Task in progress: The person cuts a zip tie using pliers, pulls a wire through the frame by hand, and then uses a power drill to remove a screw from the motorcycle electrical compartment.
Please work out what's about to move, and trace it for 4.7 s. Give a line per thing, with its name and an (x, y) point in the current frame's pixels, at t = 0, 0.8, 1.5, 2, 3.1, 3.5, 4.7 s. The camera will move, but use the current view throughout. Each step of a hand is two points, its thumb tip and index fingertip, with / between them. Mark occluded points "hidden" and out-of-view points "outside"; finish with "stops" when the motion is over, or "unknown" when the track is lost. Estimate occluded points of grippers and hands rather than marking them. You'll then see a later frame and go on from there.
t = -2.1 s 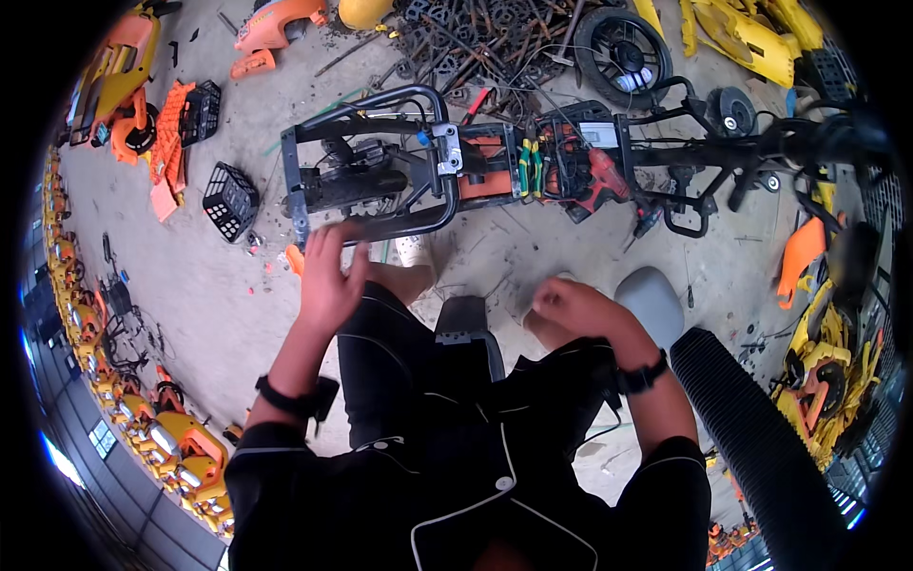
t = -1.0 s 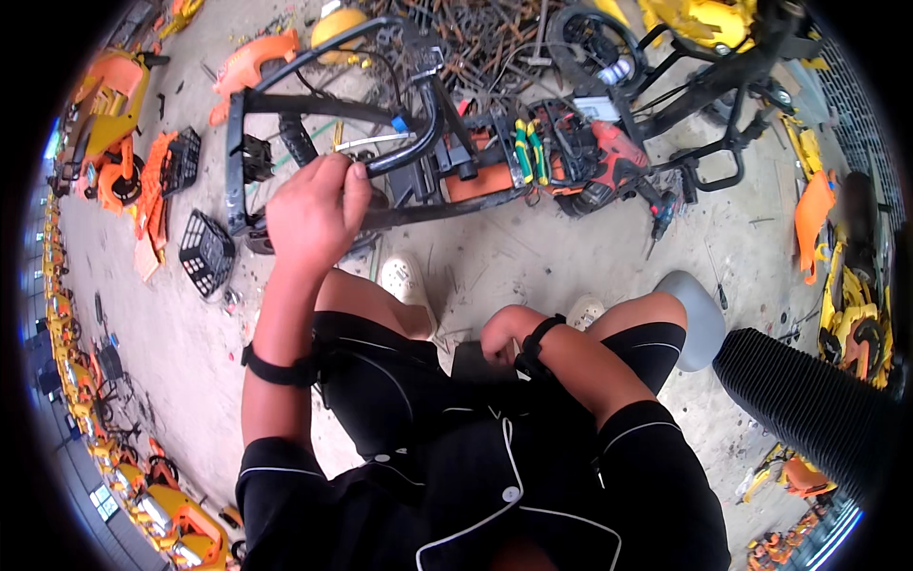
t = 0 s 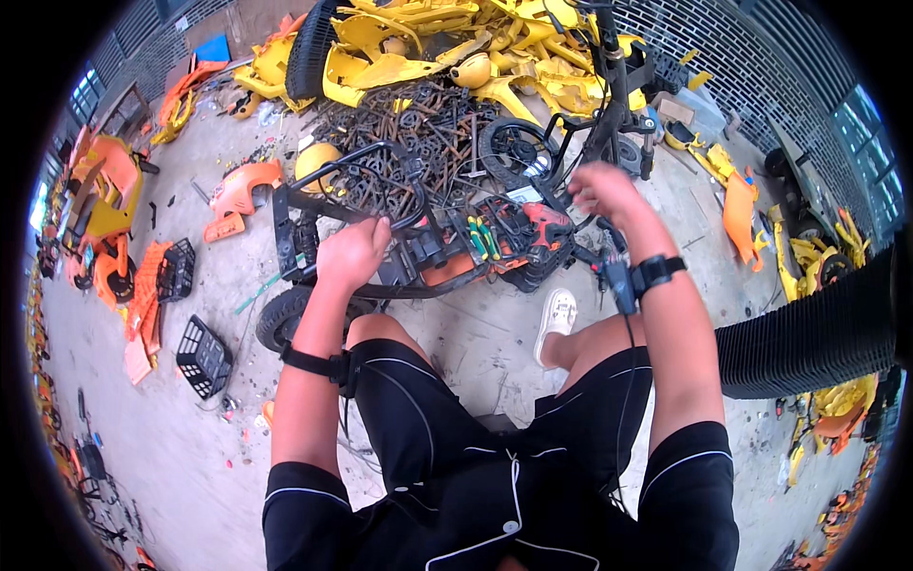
green and yellow pliers: (479, 233) (479, 233) (479, 233) (479, 233) (470, 224) (474, 215) (539, 214)
left hand: (386, 222)/(372, 241) (354, 221)/(347, 238) (366, 218)/(350, 235) (338, 228)/(335, 215) (460, 254)/(455, 249) (463, 246)/(457, 249) (453, 240)/(422, 199)
right hand: (574, 172)/(573, 177) (521, 243)/(525, 242) (479, 255)/(480, 255) (475, 255)/(476, 252) (463, 256)/(469, 259) (470, 235)/(471, 243) (529, 271)/(517, 229)

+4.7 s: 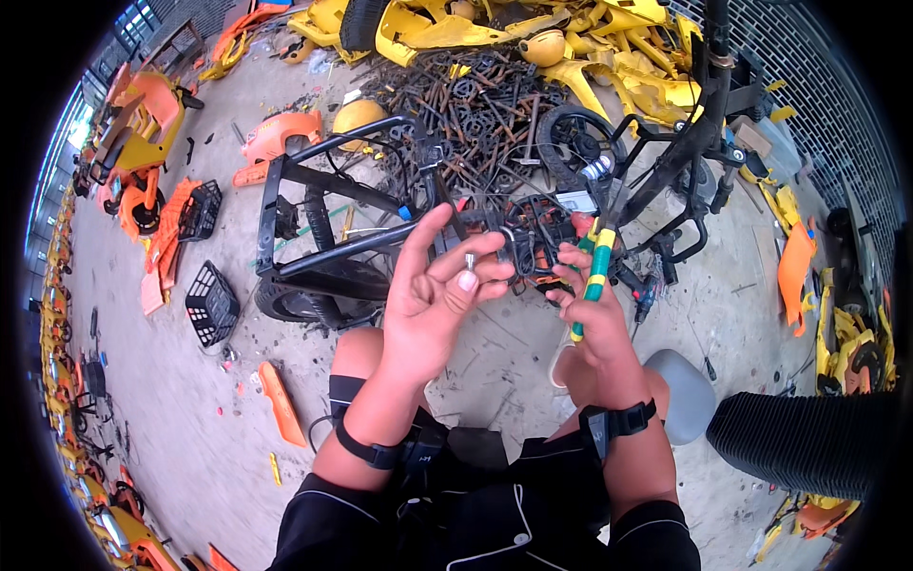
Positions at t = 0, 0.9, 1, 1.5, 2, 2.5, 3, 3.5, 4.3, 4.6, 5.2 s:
green and yellow pliers: (596, 260) (556, 263) (555, 266) (543, 278) (568, 275) (550, 278) (537, 272) (526, 276) (512, 280) (504, 288) (506, 291)
small silver bolt: (471, 261) (455, 250) (455, 251) (447, 266) (453, 265) (447, 270) (448, 257) (445, 259) (438, 259) (438, 259) (448, 253)
left hand: (471, 277)/(443, 208) (450, 254)/(470, 238) (449, 257)/(471, 239) (430, 270)/(468, 248) (445, 278)/(450, 245) (440, 275)/(451, 255) (429, 262)/(462, 237) (427, 259)/(453, 234) (416, 257)/(438, 238) (419, 257)/(439, 238) (435, 274)/(454, 231)
right hand: (566, 316)/(565, 259) (528, 333)/(518, 292) (527, 340)/(519, 287) (548, 369)/(521, 290) (546, 338)/(530, 287) (521, 332)/(508, 299) (524, 333)/(508, 291) (520, 337)/(500, 299) (520, 343)/(490, 306) (521, 347)/(488, 308) (519, 352)/(489, 313)

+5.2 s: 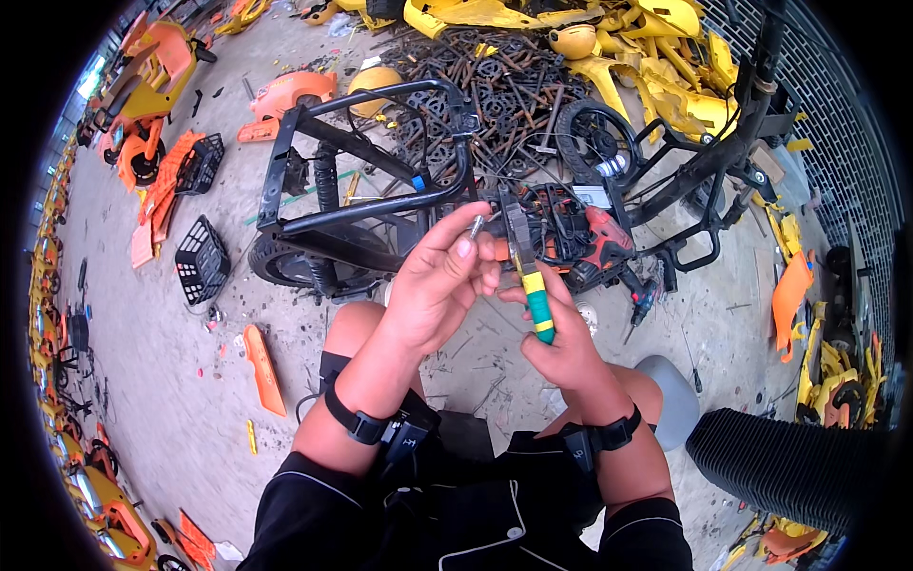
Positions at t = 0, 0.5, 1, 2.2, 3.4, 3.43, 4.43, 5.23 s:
green and yellow pliers: (529, 276) (528, 277) (528, 273) (524, 270) (521, 273) (520, 272) (511, 282) (513, 283)
small silver bolt: (476, 227) (475, 228) (475, 225) (476, 227) (479, 232) (480, 231) (490, 242) (492, 247)
left hand: (461, 247)/(484, 205) (471, 246)/(476, 204) (476, 238)/(478, 202) (479, 242)/(471, 218) (476, 244)/(471, 221) (476, 244)/(472, 221) (486, 252)/(483, 239) (487, 255)/(484, 244)
right hand: (530, 341)/(505, 296) (534, 340)/(504, 297) (533, 337)/(503, 296) (527, 336)/(500, 290) (528, 337)/(497, 294) (528, 338)/(496, 295) (517, 350)/(488, 313) (524, 350)/(497, 294)

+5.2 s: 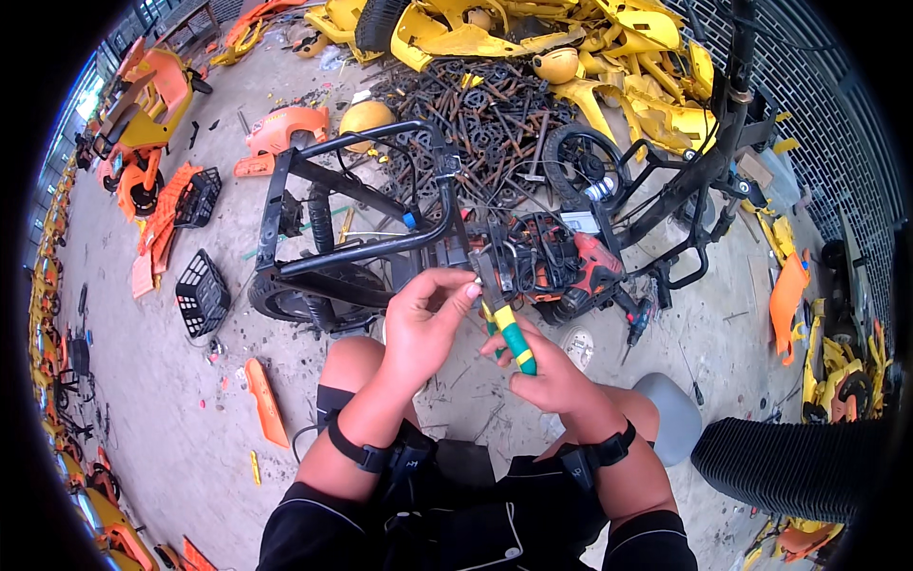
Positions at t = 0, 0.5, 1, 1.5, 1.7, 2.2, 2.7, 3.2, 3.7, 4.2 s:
right hand: (514, 379)/(485, 327) (521, 376)/(495, 343) (521, 379)/(492, 351) (520, 381)/(488, 353) (519, 382)/(488, 354) (522, 382)/(491, 349) (522, 379)/(495, 344) (519, 379)/(507, 315) (524, 380)/(501, 307) (519, 378)/(504, 305)

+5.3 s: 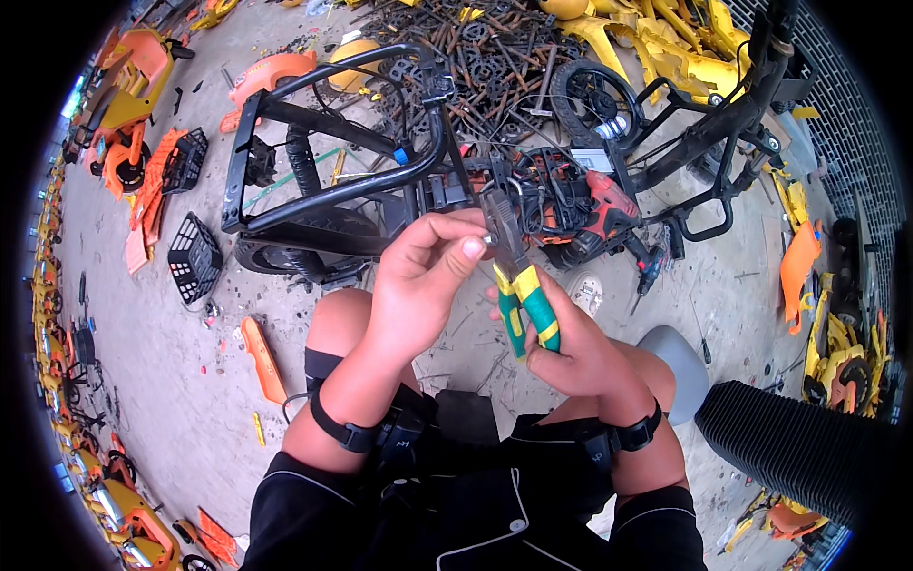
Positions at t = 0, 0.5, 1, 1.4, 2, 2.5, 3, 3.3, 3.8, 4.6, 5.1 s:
green and yellow pliers: (518, 281) (515, 274) (543, 240) (575, 224) (558, 215) (547, 215) (550, 215) (536, 226) (541, 224) (531, 233) (533, 231)
small silver bolt: (488, 240) (486, 231) (459, 202) hidden hidden hidden hidden hidden hidden hidden hidden
left hand: (476, 244)/(480, 235) (477, 237)/(475, 227) (447, 204)/(457, 199) (388, 104)/(402, 87) (427, 66)/(422, 63) (432, 80)/(427, 70) (439, 83)/(434, 76) (459, 88)/(446, 81) (462, 89)/(455, 82) (436, 79)/(436, 59) (430, 77)/(431, 61)
right hand: (533, 353)/(514, 260) (534, 346)/(510, 252) (546, 311)/(530, 230) (570, 247)/(562, 217) (551, 240)/(537, 217) (540, 240)/(525, 217) (542, 239)/(528, 218) (549, 235)/(535, 209) (545, 236)/(529, 217) (526, 260)/(513, 235) (526, 257)/(516, 232)

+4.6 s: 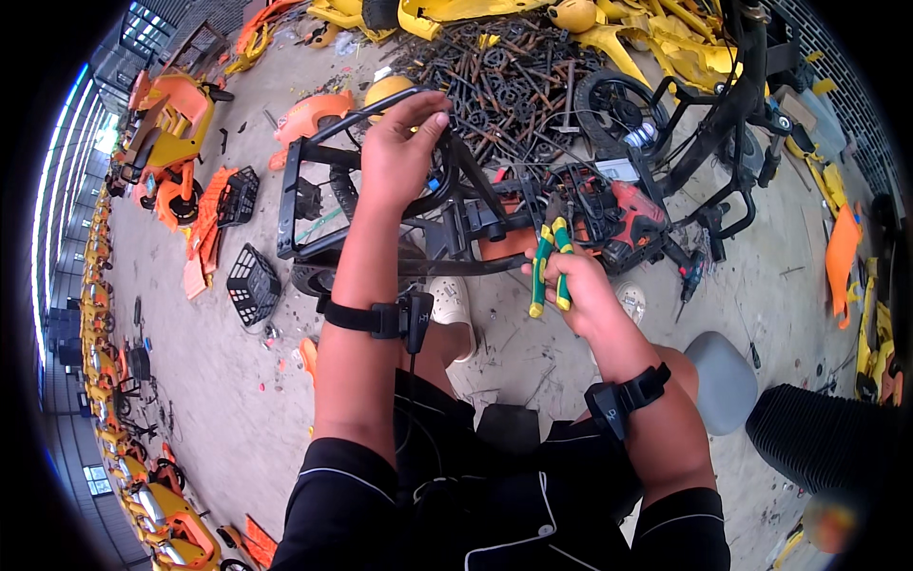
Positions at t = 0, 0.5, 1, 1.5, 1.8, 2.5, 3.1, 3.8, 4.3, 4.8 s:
green and yellow pliers: (552, 246) (553, 244) (551, 243) (549, 245) (551, 246) (577, 235) (583, 228) (572, 231) (552, 236) (556, 236)
right hand: (549, 271)/(536, 249) (548, 268)/(539, 246) (547, 267)/(536, 245) (546, 270)/(535, 245) (547, 272)/(534, 245) (569, 257)/(542, 212) (568, 244)/(553, 213) (558, 262)/(542, 222) (542, 274)/(522, 233) (544, 273)/(524, 233)

